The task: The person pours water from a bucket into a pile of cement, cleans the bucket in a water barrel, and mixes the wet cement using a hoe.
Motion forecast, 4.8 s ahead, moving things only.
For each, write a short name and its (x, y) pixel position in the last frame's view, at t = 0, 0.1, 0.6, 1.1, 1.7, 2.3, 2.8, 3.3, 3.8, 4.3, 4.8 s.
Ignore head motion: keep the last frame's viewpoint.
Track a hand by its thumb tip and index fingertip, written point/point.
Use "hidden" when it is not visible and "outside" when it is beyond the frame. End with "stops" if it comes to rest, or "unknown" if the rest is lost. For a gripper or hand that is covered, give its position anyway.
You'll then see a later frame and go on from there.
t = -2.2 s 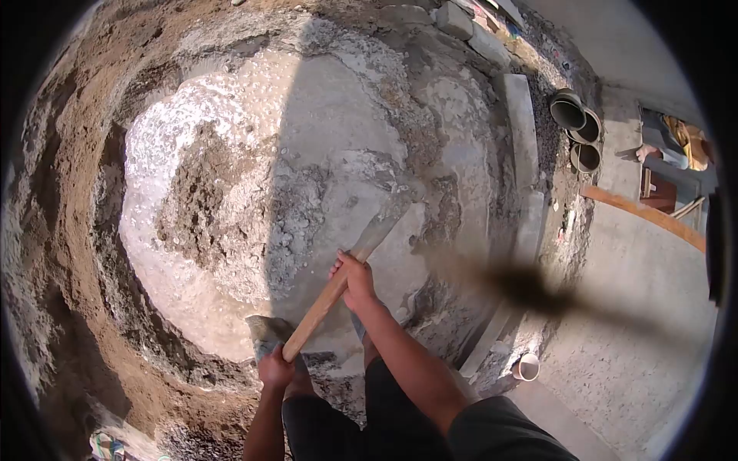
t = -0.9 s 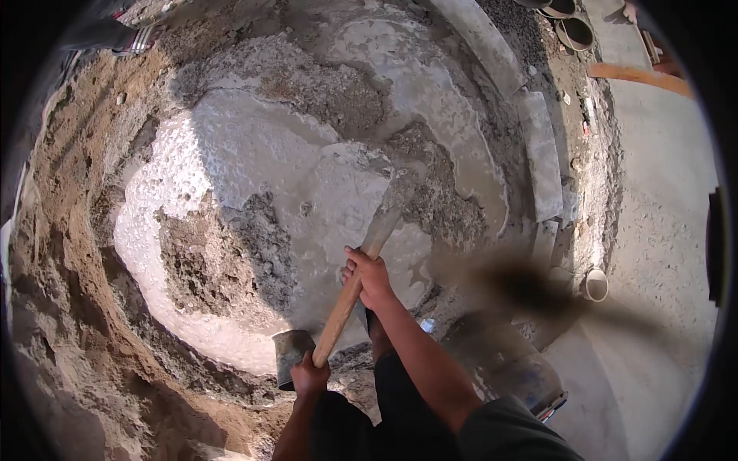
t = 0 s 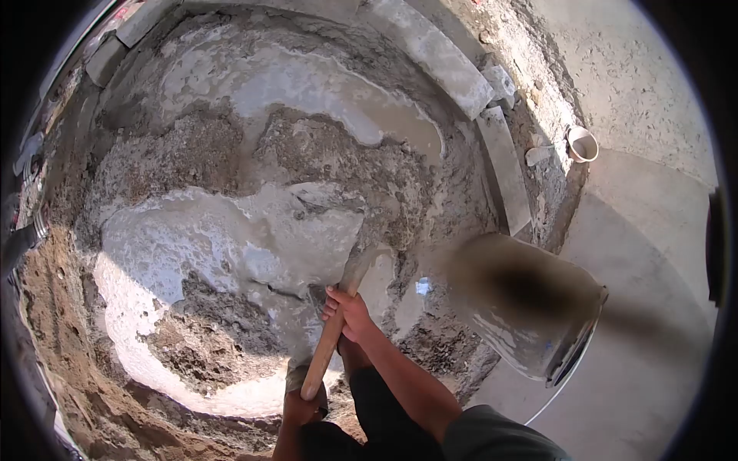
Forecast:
wooden-handled hoe: (352, 282) (364, 276) (457, 116) (430, 109) (443, 112) (407, 200) (331, 259) (316, 54) (342, 116) (269, 285) (251, 323)
left hand: (319, 396)/(312, 396) (313, 380)/(303, 378) (353, 185)/(346, 175) (351, 173)/(347, 164) (372, 171)/(369, 164) (334, 332)/(318, 328) (327, 397)/(315, 391) (314, 302)/(305, 291) (285, 406)/(286, 406) (298, 389)/(300, 385) (292, 416)/(294, 411)
right hand: (329, 287)/(332, 293) (352, 267)/(352, 275) (465, 98)/(458, 102) (406, 109)/(404, 113) (419, 113)/(419, 117) (390, 197)/(392, 203) (316, 265)/(319, 262) (336, 59)/(341, 45) (391, 152)/(394, 143) (272, 295)/(279, 299) (248, 328)/(255, 329)

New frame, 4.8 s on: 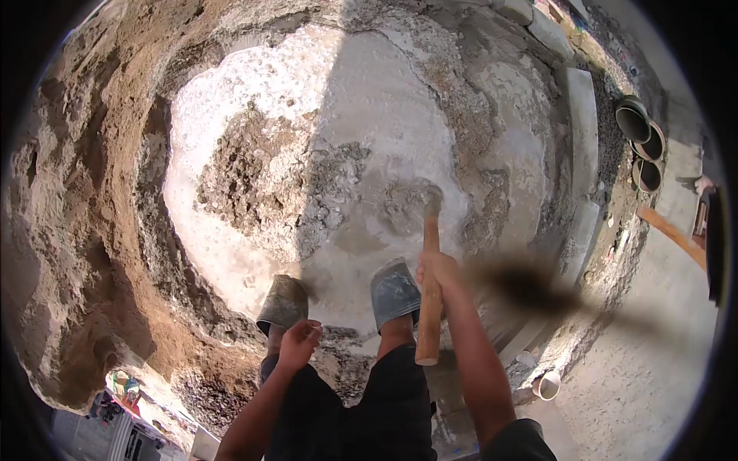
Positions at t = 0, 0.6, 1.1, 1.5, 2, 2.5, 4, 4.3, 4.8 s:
wooden-handled hoe: (430, 256) (361, 280) (311, 273) (258, 239) (101, 211) (187, 253) (170, 272) (165, 273) (174, 261)
left hand: (319, 331)/(319, 327) (323, 382)/(318, 371) (283, 366)/(284, 356) (263, 335)/(257, 322) (171, 264)/(170, 265) (257, 298)/(258, 295) (214, 307)/(221, 308) (204, 293)/(213, 293) (218, 259)/(226, 262)
right hand: (422, 254)/(422, 260) (344, 303)/(356, 295) (311, 240)/(316, 251) (230, 233)/(235, 239) (92, 229)/(96, 226) (191, 271)/(192, 269) (174, 279)/(176, 281) (175, 273)/(175, 274) (183, 260)/(185, 259)

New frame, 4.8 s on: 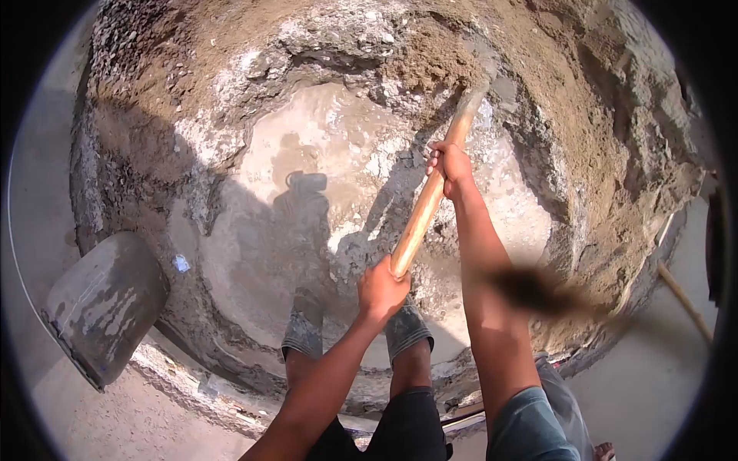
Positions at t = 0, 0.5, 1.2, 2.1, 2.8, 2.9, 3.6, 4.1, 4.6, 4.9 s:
wooden-handled hoe: (450, 150) (507, 148) (397, 209) (360, 172) (288, 125) (301, 149) (305, 122) (314, 201) (344, 164) (293, 146)
left hand: (405, 272)/(394, 266) (380, 265)/(374, 251) (346, 342)/(340, 335) (346, 304)/(340, 300) (302, 255)/(297, 253) (318, 286)/(312, 283) (361, 290)/(348, 279) (388, 320)/(384, 319) (391, 333)/(383, 324) (343, 253)/(340, 255)
right hand: (433, 145)/(431, 146) (452, 148)/(459, 153) (367, 234)/(368, 237) (347, 179)/(349, 183) (291, 125)/(290, 132) (300, 152)/(300, 157) (290, 166)/(294, 168) (319, 213)/(324, 220) (321, 239)/(324, 240) (299, 135)/(305, 145)

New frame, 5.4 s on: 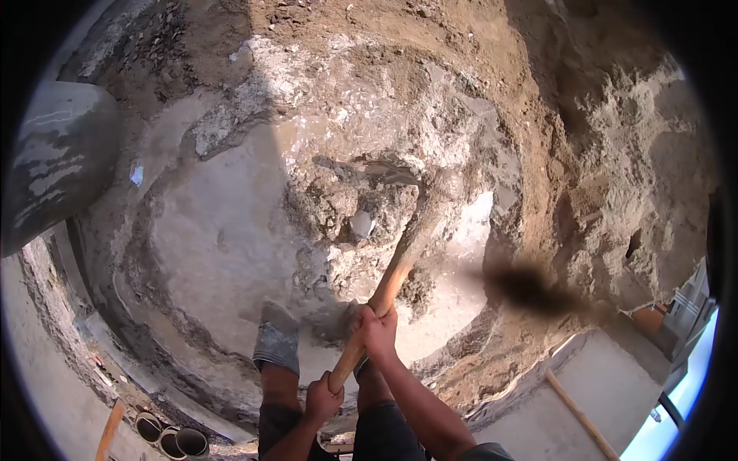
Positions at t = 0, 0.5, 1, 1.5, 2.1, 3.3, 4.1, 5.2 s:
wooden-handled hoe: (398, 267) (437, 164) (423, 281) (476, 182) (407, 329) (297, 260) (499, 240) (482, 344)
left hand: (343, 387)/(334, 379) (417, 261)/(407, 257) (352, 396)/(344, 389) (442, 270)/(430, 264) (269, 397)/(266, 387) (246, 364)/(240, 352) outside outside
right hand: (363, 302)/(368, 304) (426, 160)/(424, 168) (385, 329)/(389, 332) (462, 176)/(461, 183) (350, 348)/(354, 347) (302, 247)/(305, 250) (519, 270)/(525, 270) (429, 402)/(439, 397)

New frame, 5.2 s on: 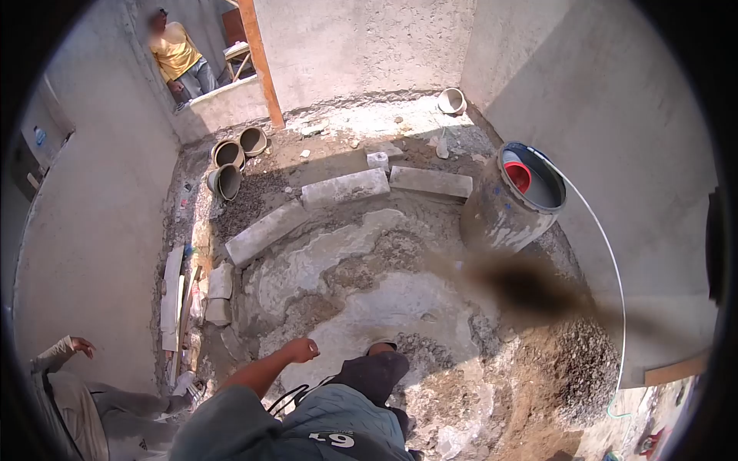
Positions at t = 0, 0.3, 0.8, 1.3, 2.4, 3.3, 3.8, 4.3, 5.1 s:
wooden-handled hoe: (433, 449) (430, 444) (435, 437) (398, 436) hidden (351, 428) (306, 385) (267, 341) (289, 449)
left hand: (318, 354)/(314, 353) (293, 364)/(288, 363) (322, 329)/(318, 331) (357, 254)/(359, 255) (454, 319)/(454, 319) (414, 259)/(412, 259) (464, 268)/(462, 269) (458, 324)/(456, 323) (399, 344)/(402, 344)
right hand: (420, 431)/(420, 435) (418, 428)/(418, 433) (427, 417)/(426, 422) (371, 445)/(370, 447) (275, 373)/(273, 376) (328, 417)/(328, 419) (295, 333)/(288, 334) (266, 320)/(263, 320) (266, 432)/(262, 433)

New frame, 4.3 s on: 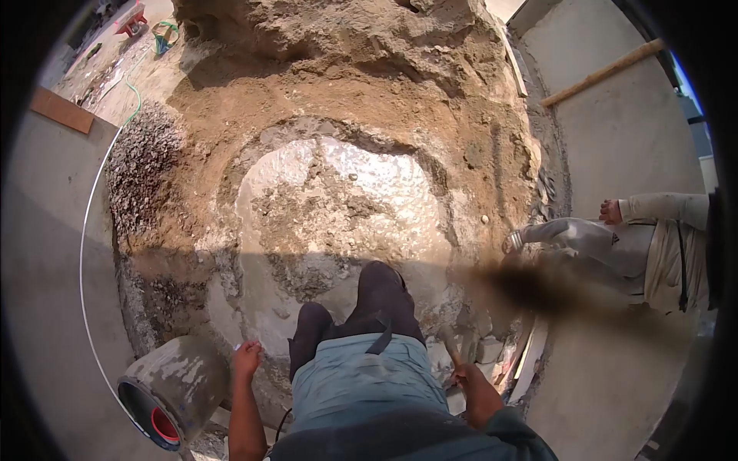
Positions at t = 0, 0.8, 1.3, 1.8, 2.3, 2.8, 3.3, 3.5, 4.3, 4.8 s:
wooden-handled hoe: (453, 355) (467, 229) (363, 233) (287, 254) (321, 215) (425, 214) (401, 223) (366, 212) (344, 434) (354, 419)
left hand: (257, 345)/(258, 343) (326, 358)/(323, 354) (311, 409)/(309, 406) (315, 420)/(315, 417) (303, 407)/(304, 405) (327, 394)/(325, 392) (443, 392)/(445, 390) (446, 393)/(448, 392) (382, 430)/(379, 418) (374, 392)/(377, 390)
right hand: (449, 376)/(452, 376) (485, 256)/(488, 255) (390, 262)/(396, 259) (325, 285)/(331, 278) (359, 260)/(365, 253) (448, 229)/(452, 226) (428, 216)/(427, 210) (386, 210)/(393, 196) (354, 434)/(352, 430) (368, 421)/(366, 420)

